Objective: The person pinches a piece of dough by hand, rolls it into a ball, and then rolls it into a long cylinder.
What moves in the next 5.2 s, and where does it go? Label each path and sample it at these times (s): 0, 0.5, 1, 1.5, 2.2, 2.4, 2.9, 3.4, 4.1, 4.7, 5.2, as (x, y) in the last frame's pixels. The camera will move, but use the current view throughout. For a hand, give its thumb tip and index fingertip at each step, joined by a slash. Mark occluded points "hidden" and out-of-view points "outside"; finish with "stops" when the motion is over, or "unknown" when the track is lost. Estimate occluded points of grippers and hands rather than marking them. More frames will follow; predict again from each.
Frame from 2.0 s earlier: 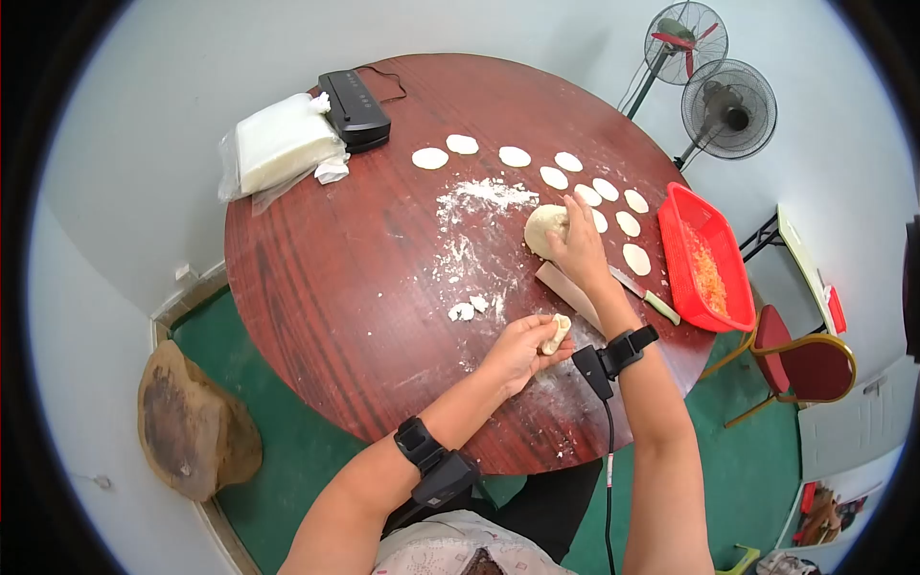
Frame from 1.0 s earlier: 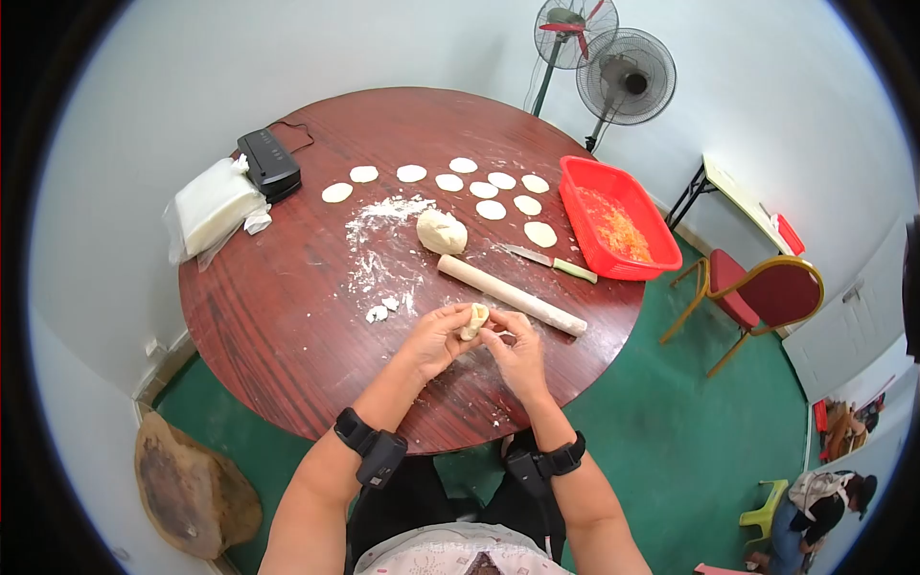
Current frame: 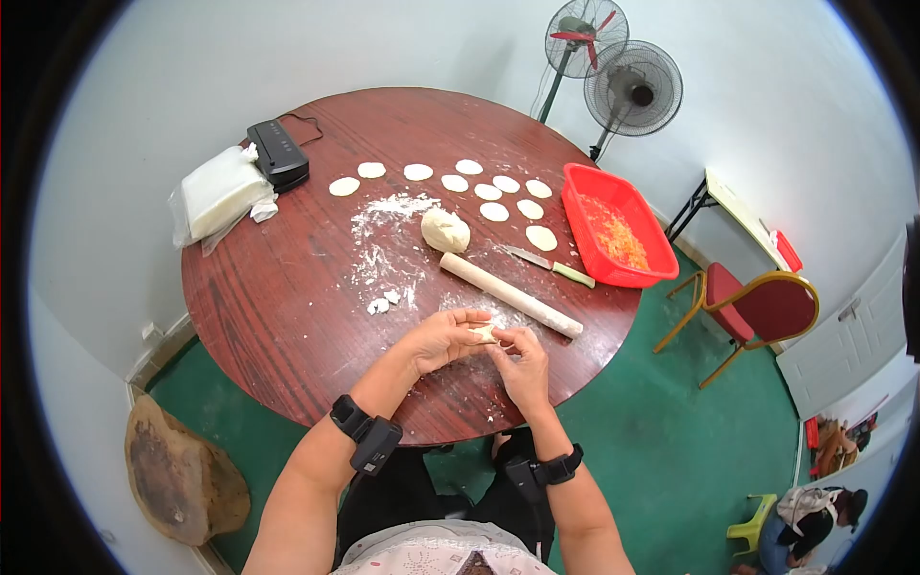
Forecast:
left hand: (480, 334)/(488, 317) (480, 347)/(493, 316) (483, 342)/(493, 314) (487, 349)/(496, 325) (487, 350)/(499, 321) (486, 352)/(500, 320) (487, 337)/(492, 315) (491, 334)/(499, 324) (490, 331)/(492, 311) (496, 338)/(508, 329) (489, 330)/(505, 320)
right hand: (492, 347)/(494, 333) (493, 351)/(497, 338) (495, 348)/(503, 331) (497, 349)/(500, 343) (501, 350)/(510, 332) (499, 355)/(507, 332) (503, 346)/(509, 343) (497, 346)/(503, 332) (494, 352)/(500, 343) (510, 340)/(508, 336) (507, 347)/(510, 332)

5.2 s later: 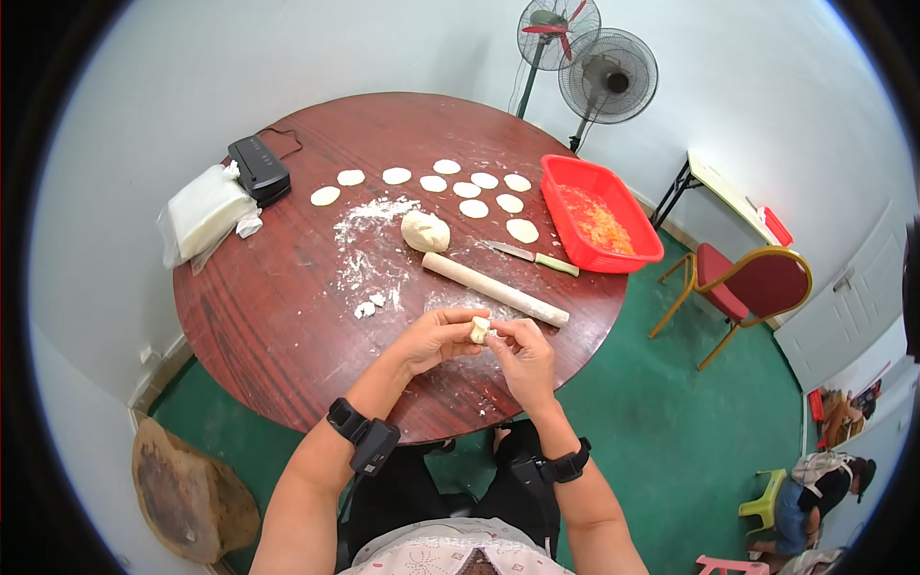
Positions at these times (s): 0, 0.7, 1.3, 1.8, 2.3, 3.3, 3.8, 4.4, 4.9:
left hand: (473, 324)/(488, 313) (478, 328)/(486, 325) (475, 322)/(488, 319) (478, 329)/(492, 325) (474, 325)/(489, 326) (479, 332)/(490, 337) (469, 319)/(483, 318) (475, 333)/(482, 320) (480, 334)/(490, 321)

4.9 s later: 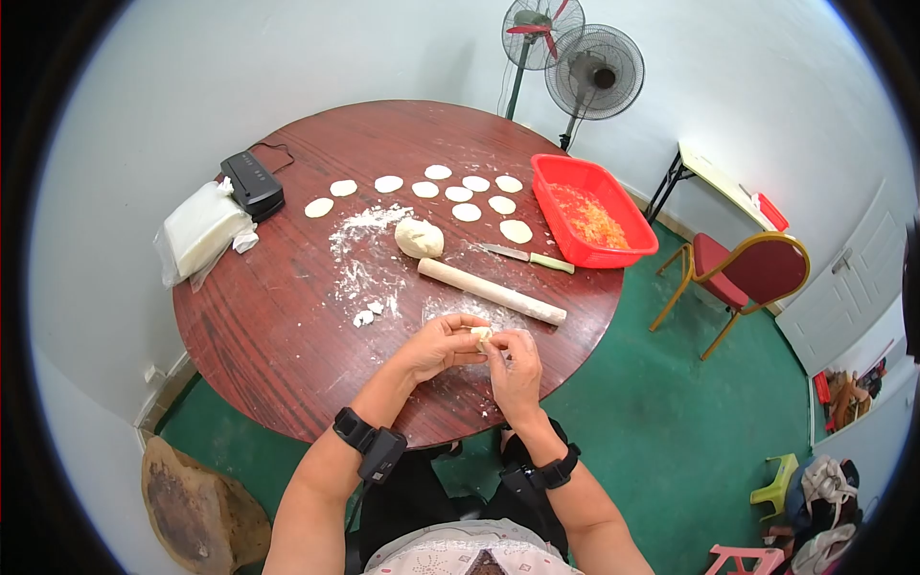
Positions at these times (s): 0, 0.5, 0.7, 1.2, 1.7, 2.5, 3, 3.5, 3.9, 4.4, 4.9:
left hand: (477, 336)/(487, 323) (478, 334)/(490, 325) (476, 332)/(489, 326) (466, 319)/(481, 315) (468, 321)/(485, 318) (472, 324)/(484, 321) (470, 323)/(485, 323) (471, 325)/(488, 326) (472, 326)/(489, 326) (470, 325)/(482, 325) (478, 329)/(490, 324)
right hand: (489, 346)/(495, 341) (486, 345)/(489, 333) (486, 345)/(489, 338) (495, 343)/(498, 329) (478, 345)/(487, 324) (481, 341)/(483, 332) (487, 346)/(496, 326) (488, 344)/(494, 334) stops

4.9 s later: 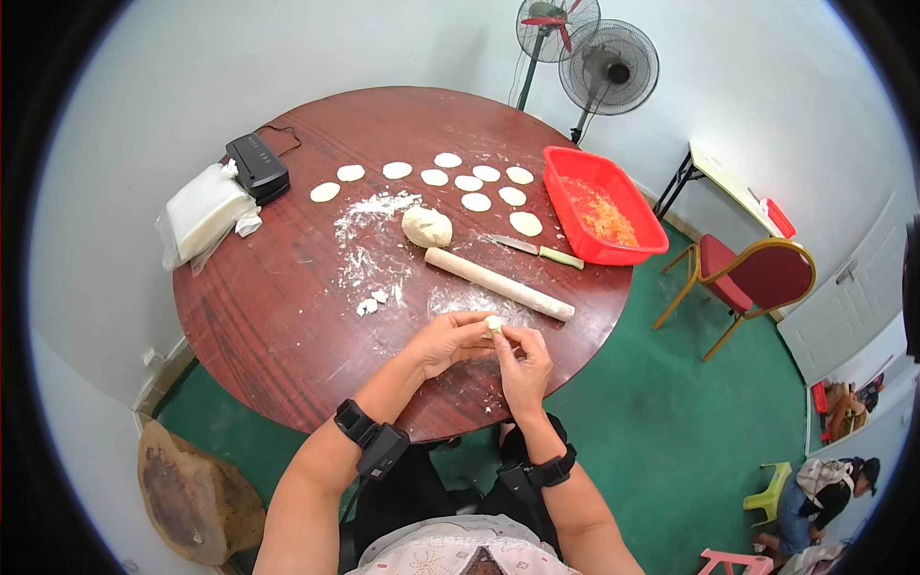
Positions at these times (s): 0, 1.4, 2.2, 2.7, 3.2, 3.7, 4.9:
small piece of dough: (494, 325) (489, 343) (490, 343) (487, 350) (495, 354) (494, 331) (492, 339)
left hand: (486, 322)/(497, 318) (487, 327)/(497, 339) (491, 333)/(506, 337) (489, 333)/(497, 345) (491, 340)/(504, 345) (482, 323)/(496, 321) (486, 331)/(497, 326)
right hand: (497, 340)/(505, 329) (498, 342)/(498, 336) (502, 339)/(499, 339) (501, 346)/(496, 337) (505, 346)/(502, 347) (509, 344)/(513, 335) (498, 344)/(505, 339)

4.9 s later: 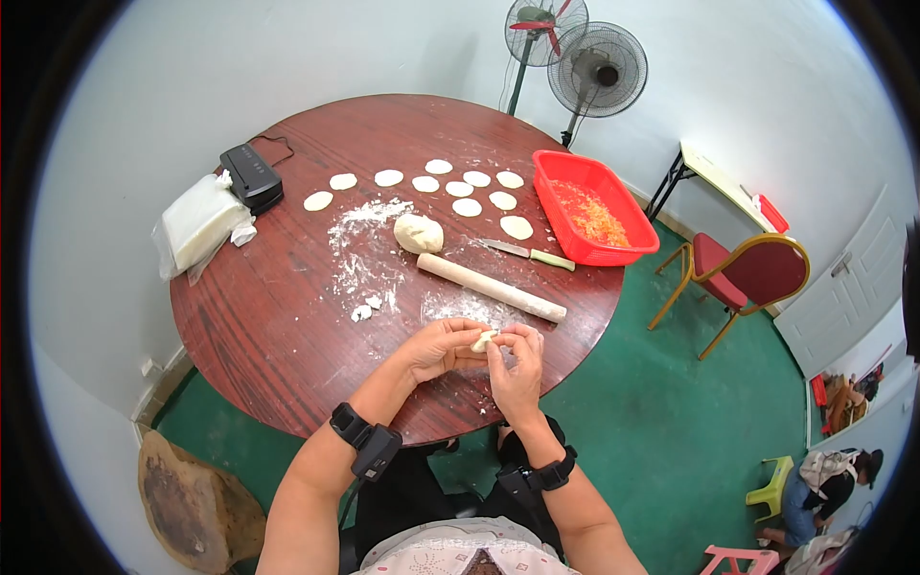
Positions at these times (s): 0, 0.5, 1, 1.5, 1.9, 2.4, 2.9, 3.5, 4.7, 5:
left hand: (478, 333)/(489, 329) (478, 339)/(489, 331) (479, 341)/(487, 332) (473, 327)/(484, 322) (478, 333)/(490, 324) (477, 336)/(487, 327) (476, 333)/(480, 320) (481, 338)/(487, 318) (488, 343)/(490, 314) (498, 362)/(500, 323)
right hand: (490, 346)/(497, 341) (494, 354)/(490, 334) (486, 346)/(491, 335) (508, 338)/(510, 324) (494, 348)/(498, 335) (499, 345)/(501, 342) (483, 345)/(491, 335) (496, 346)/(501, 335) stops

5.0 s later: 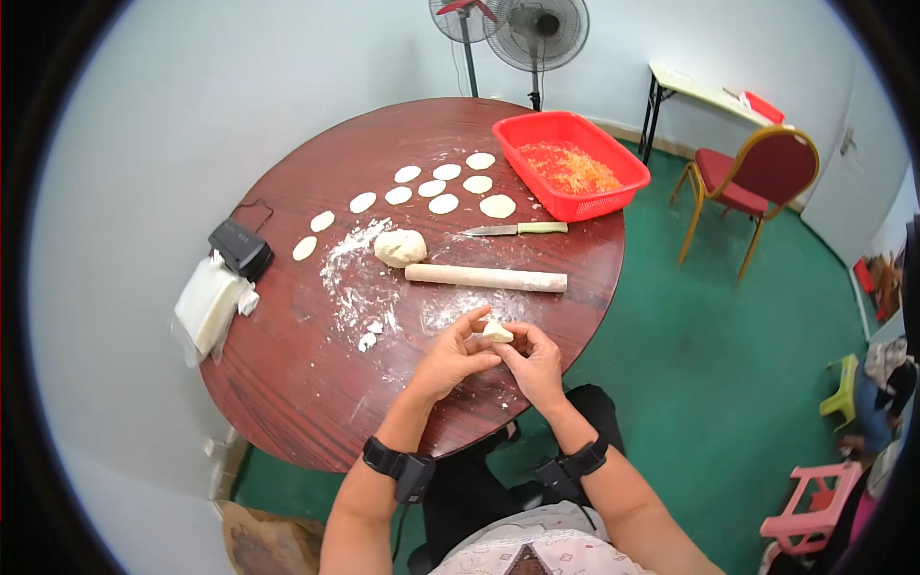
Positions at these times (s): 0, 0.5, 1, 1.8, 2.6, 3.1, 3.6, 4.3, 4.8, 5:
left hand: (499, 355)/(493, 313) (481, 330)/(493, 322) (479, 336)/(487, 325) (479, 334)/(485, 322) (477, 332)/(485, 323) (476, 331)/(485, 323) (477, 333)/(487, 323) (482, 328)/(498, 319) (472, 318)/(490, 324) (481, 331)/(494, 322)

